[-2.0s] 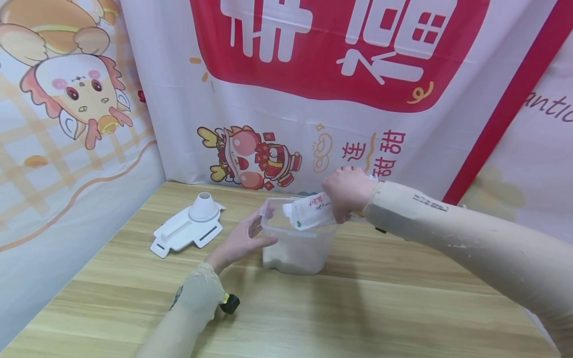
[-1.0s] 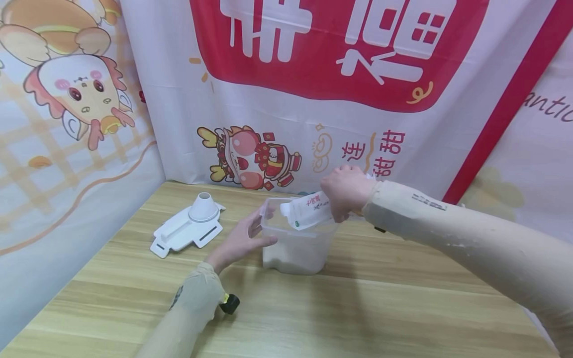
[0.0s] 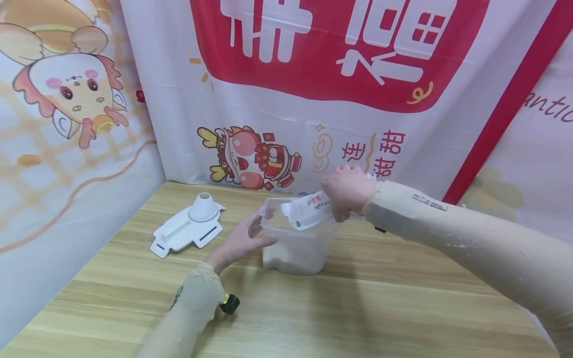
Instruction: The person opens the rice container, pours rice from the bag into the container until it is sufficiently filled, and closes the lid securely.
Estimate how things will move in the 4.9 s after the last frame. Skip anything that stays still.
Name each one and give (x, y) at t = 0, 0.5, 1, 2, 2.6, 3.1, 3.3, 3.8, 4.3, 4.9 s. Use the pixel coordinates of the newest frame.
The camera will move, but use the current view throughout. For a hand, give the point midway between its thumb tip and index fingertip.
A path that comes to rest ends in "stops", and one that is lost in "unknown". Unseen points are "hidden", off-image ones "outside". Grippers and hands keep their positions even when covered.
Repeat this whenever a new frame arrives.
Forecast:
white rice bag with spout: (327, 204) (324, 202) (321, 198) (318, 200) (320, 204) (321, 205) (319, 201) (319, 202) (329, 199) (344, 206)
right hand: (332, 205) (329, 207) (324, 202) (319, 202) (320, 207) (322, 205) (320, 202) (324, 202) (334, 200) (353, 212)

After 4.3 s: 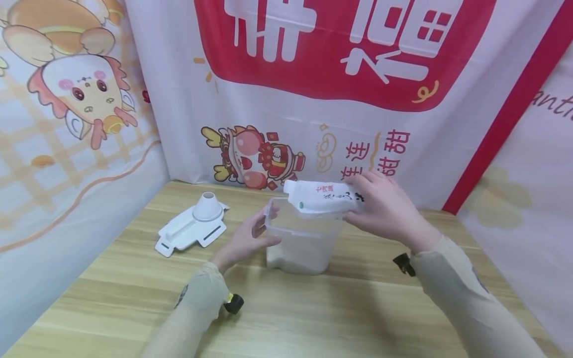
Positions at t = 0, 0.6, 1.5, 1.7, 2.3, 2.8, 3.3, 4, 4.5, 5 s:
white rice bag with spout: (333, 199) (349, 206) (371, 213) (376, 211) (388, 215) (399, 220) (399, 224) (401, 236) (402, 238) (404, 242)
right hand: (338, 200) (357, 212) (377, 212) (383, 211) (391, 217) (399, 224) (399, 229) (398, 242) (397, 244) (397, 247)

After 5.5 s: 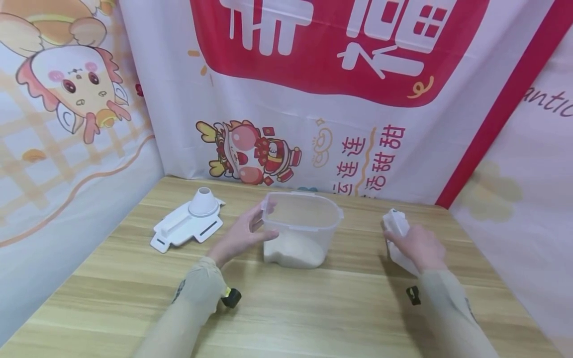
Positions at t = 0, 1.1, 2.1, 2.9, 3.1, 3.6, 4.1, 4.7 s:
left hand: (271, 214) (272, 215) (249, 208) (219, 206) (219, 206) (208, 200) (182, 213) (181, 216)
right hand: (391, 238) (328, 223) (318, 228) stops

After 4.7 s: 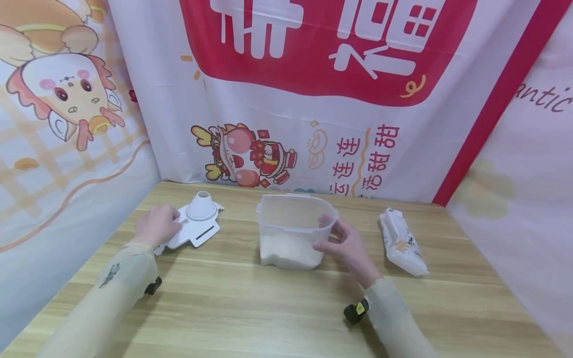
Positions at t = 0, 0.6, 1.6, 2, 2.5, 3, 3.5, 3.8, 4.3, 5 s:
white container lid with funnel spout: (187, 225) (199, 212) (206, 199) (220, 193) (232, 186) (235, 186) (247, 187) (259, 188) (274, 190) (295, 201)
left hand: (176, 221) (187, 206) (192, 194) (203, 187) (213, 181) (218, 181) (228, 181) (237, 184) (251, 184) (278, 193)

